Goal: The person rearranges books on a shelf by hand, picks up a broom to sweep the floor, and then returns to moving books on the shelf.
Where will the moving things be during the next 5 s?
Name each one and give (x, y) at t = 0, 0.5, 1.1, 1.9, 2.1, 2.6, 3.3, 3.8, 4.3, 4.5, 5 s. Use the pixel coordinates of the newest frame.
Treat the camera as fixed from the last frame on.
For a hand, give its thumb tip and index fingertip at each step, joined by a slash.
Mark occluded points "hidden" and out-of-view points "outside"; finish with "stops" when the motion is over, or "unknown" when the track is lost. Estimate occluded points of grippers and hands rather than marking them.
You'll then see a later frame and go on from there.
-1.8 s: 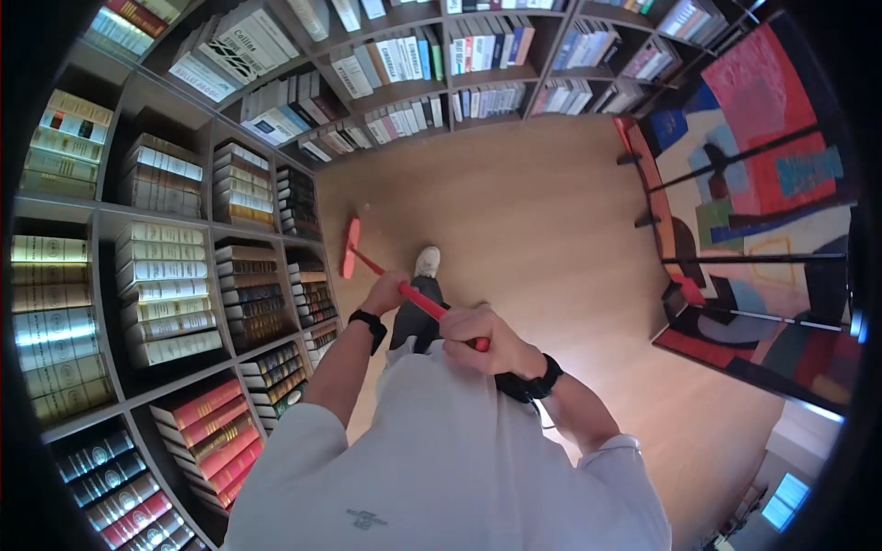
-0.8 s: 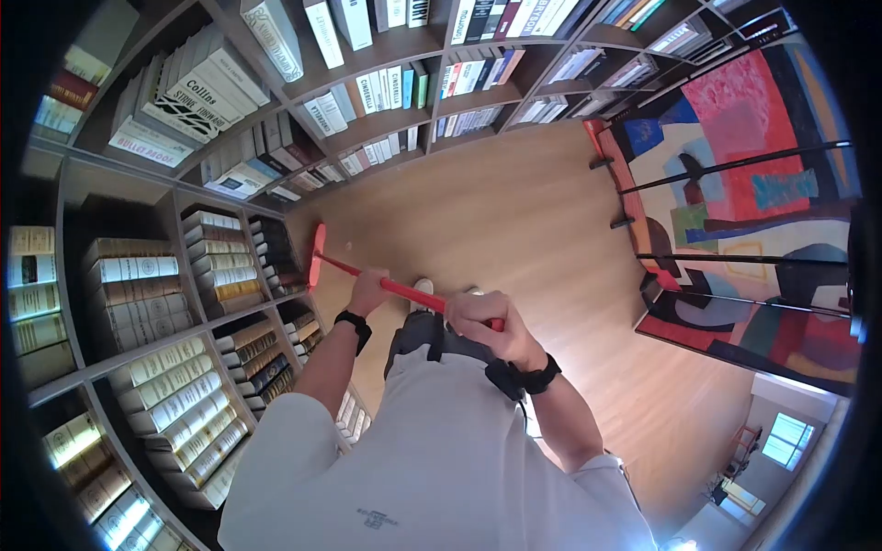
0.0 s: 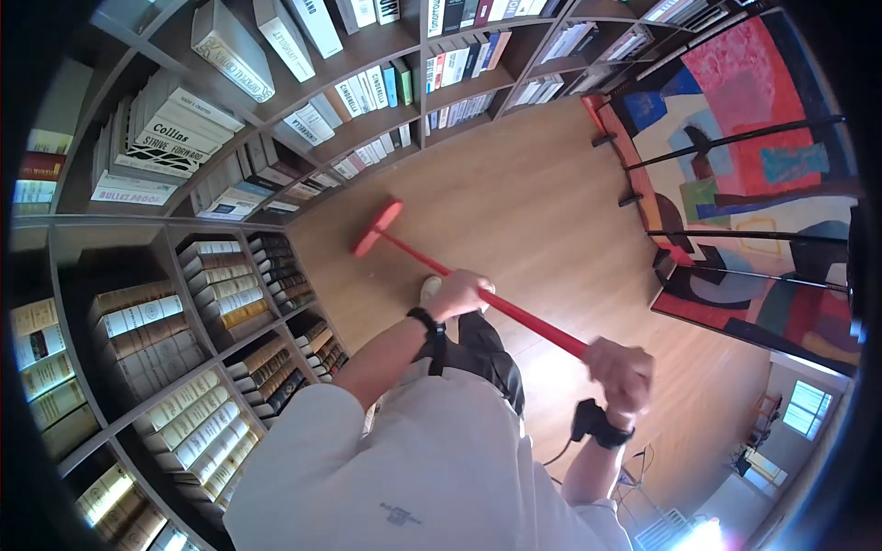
red broom: (496, 302) (423, 278) (468, 286) (516, 299) (540, 298) (533, 282) (687, 293) (653, 206) (648, 151) (654, 166) (702, 200)
left hand: (486, 298)/(479, 294) (418, 274)/(410, 274) (462, 276)/(451, 277) (504, 285)/(497, 282) (522, 286)/(507, 282) (489, 269)/(480, 266) (636, 282)/(636, 278) (608, 204)/(604, 202) (607, 167)/(602, 164) (616, 186)/(609, 183) (656, 223)/(651, 216)
right hand: (616, 375)/(608, 386) (511, 319)/(510, 333) (570, 369)/(569, 380) (581, 394)/(574, 406) (623, 404)/(618, 410) (620, 339)/(625, 350) (752, 358)/(745, 366) (727, 253)/(725, 264) (732, 182)/(728, 191) (740, 204)/(736, 215) (788, 234)/(781, 243)

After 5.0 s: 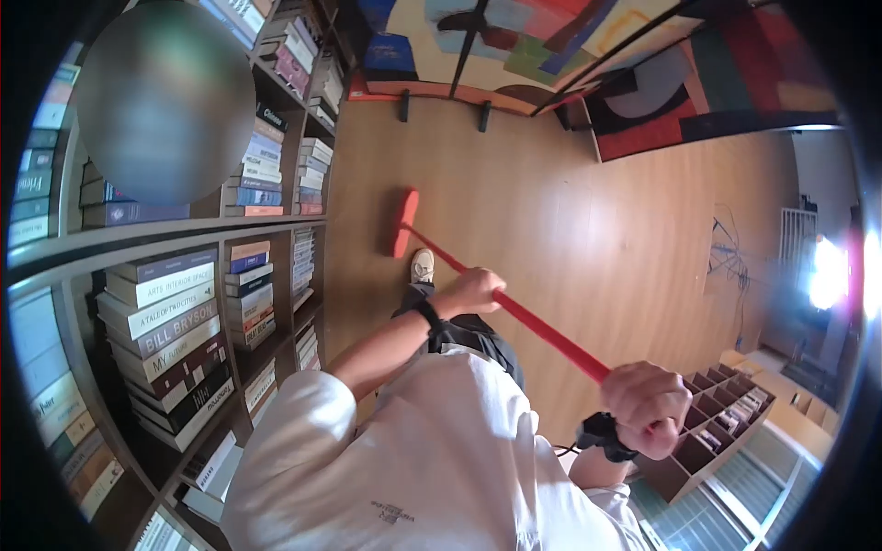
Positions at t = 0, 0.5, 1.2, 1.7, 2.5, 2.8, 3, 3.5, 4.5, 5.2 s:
red broom: (509, 303) (485, 303) (507, 304) (529, 326) (533, 366) (583, 421) (589, 450) (600, 451) (636, 401) (604, 321)
left hand: (500, 296)/(488, 294) (464, 300)/(454, 300) (481, 295)/(473, 294) (506, 322)/(502, 316) (491, 332)/(487, 329) (545, 382)/(544, 379) (553, 411)/(554, 408) (569, 418)/(569, 412) (597, 387)/(595, 382) (552, 304)/(551, 301)
right hand: (645, 417)/(636, 420) (612, 375)/(601, 391) (642, 416)/(626, 429) (627, 436)/(612, 452) (606, 441)/(596, 453) (620, 499)/(608, 505) (613, 523)/(599, 527) (613, 523)/(603, 527) (674, 480)/(659, 487) (673, 398)/(661, 412)

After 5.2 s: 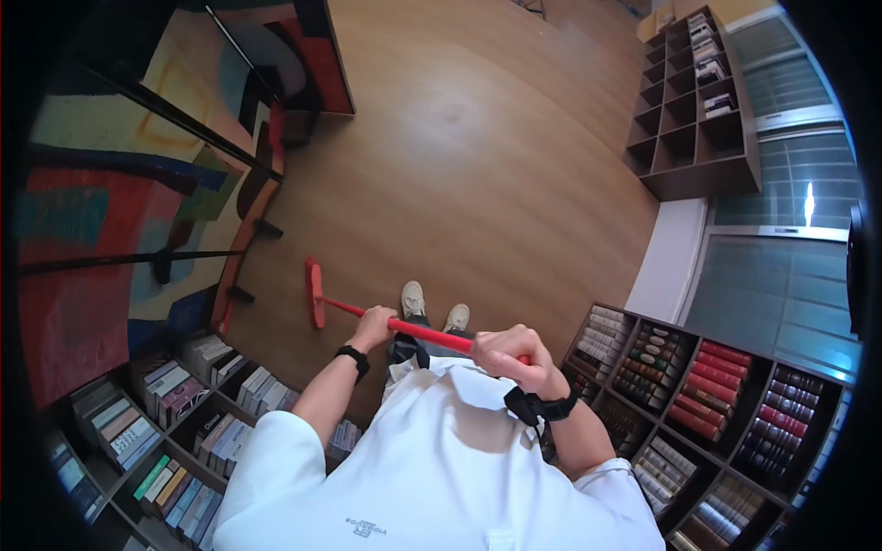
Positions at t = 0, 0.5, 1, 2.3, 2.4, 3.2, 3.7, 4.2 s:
red broom: (402, 326) (511, 306) (458, 293) (702, 220) (697, 229) (554, 276) (585, 210) (556, 217)
left hand: (399, 323)/(396, 323) (500, 302)/(497, 300) (430, 291)/(425, 289) (705, 253)/(699, 246) (701, 260)/(695, 251) (642, 262)/(651, 254) (655, 160)/(664, 146) (627, 167)/(633, 156)
right hand: (501, 358)/(521, 368) (592, 435)/(598, 437) (574, 309)/(578, 337) (644, 308)/(620, 307) (631, 304)/(603, 299) (502, 286)/(501, 282) (548, 209)/(548, 214) (511, 238)/(517, 239)

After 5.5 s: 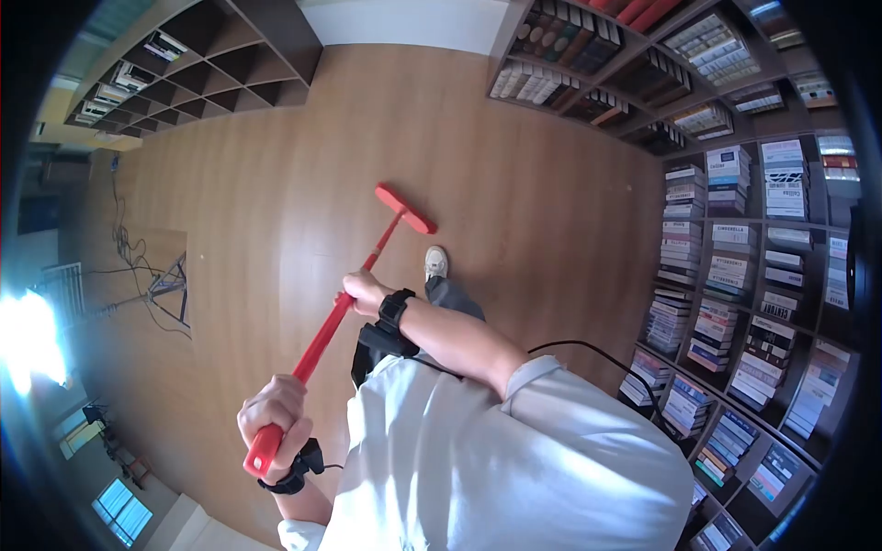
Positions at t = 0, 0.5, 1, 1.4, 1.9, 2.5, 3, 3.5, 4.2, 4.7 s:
red broom: (339, 309) (488, 264) (334, 277) (284, 283) (337, 311) (282, 371) (412, 459) (325, 424) (281, 421) (192, 403)
left hand: (309, 424)/(290, 430) (469, 307)/(447, 303) (287, 365)/(265, 370) (212, 391)/(190, 385) (261, 333)/(242, 326) (200, 445)/(188, 431) (378, 503)/(373, 495) (265, 483)/(250, 481) (223, 460)/(209, 452) (161, 459)/(150, 453)
right hand: (337, 291)/(334, 283) (497, 245)/(501, 243) (342, 261)/(340, 256) (321, 258)/(321, 257) (370, 302)/(371, 305) (301, 338)/(297, 345) (427, 430)/(426, 431) (328, 384)/(325, 388) (318, 390)/(319, 394) (219, 371)/(220, 375)

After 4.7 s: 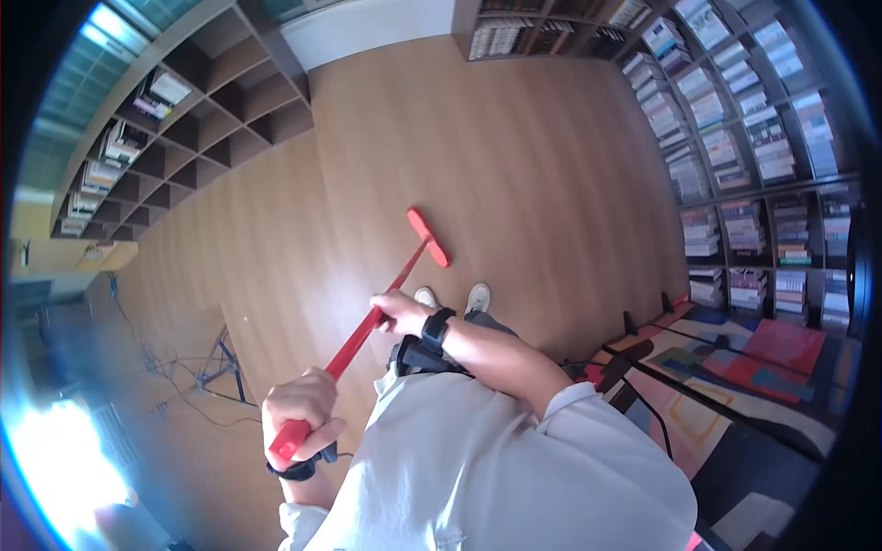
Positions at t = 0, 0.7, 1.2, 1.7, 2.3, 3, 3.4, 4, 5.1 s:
red broom: (368, 322) (460, 278) (408, 259) (394, 214) (252, 234) (262, 265) (282, 234) (297, 222) (280, 236)
left hand: (348, 423)/(319, 426) (439, 322)/(416, 324) (413, 361)/(376, 370) (366, 243)/(340, 251) (192, 286)/(174, 296) (208, 315)/(194, 328) (225, 281)/(205, 293) (254, 267)/(233, 274) (229, 278)/(210, 287)
right hand: (372, 303)/(376, 306) (462, 268)/(468, 265) (399, 259)/(401, 262) (419, 229)/(417, 216) (288, 233)/(290, 235) (296, 265)/(295, 266) (320, 229)/(323, 230) (330, 216)/(333, 220) (313, 232)/(315, 233)

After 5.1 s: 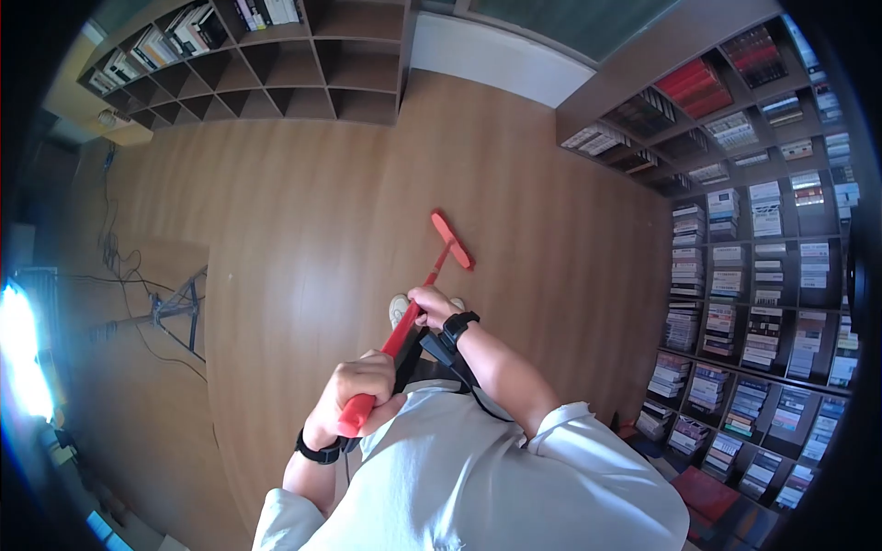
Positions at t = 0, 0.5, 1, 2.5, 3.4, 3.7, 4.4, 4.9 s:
red broom: (408, 318) (340, 329) (412, 297) (369, 319) (368, 315) (366, 312) (427, 288) (326, 322)
left hand: (399, 399)/(372, 404) (344, 429)/(314, 441) (400, 402)/(365, 408) (374, 412)/(339, 415) (361, 466)/(339, 410) (368, 397)/(336, 403) (417, 364)/(390, 362) (314, 422)/(288, 422)
right hand: (408, 296)/(411, 299) (340, 311)/(345, 313) (422, 272)/(421, 279) (368, 301)/(371, 307) (366, 298)/(371, 303) (366, 295)/(370, 302) (433, 269)/(432, 272) (335, 303)/(339, 306)

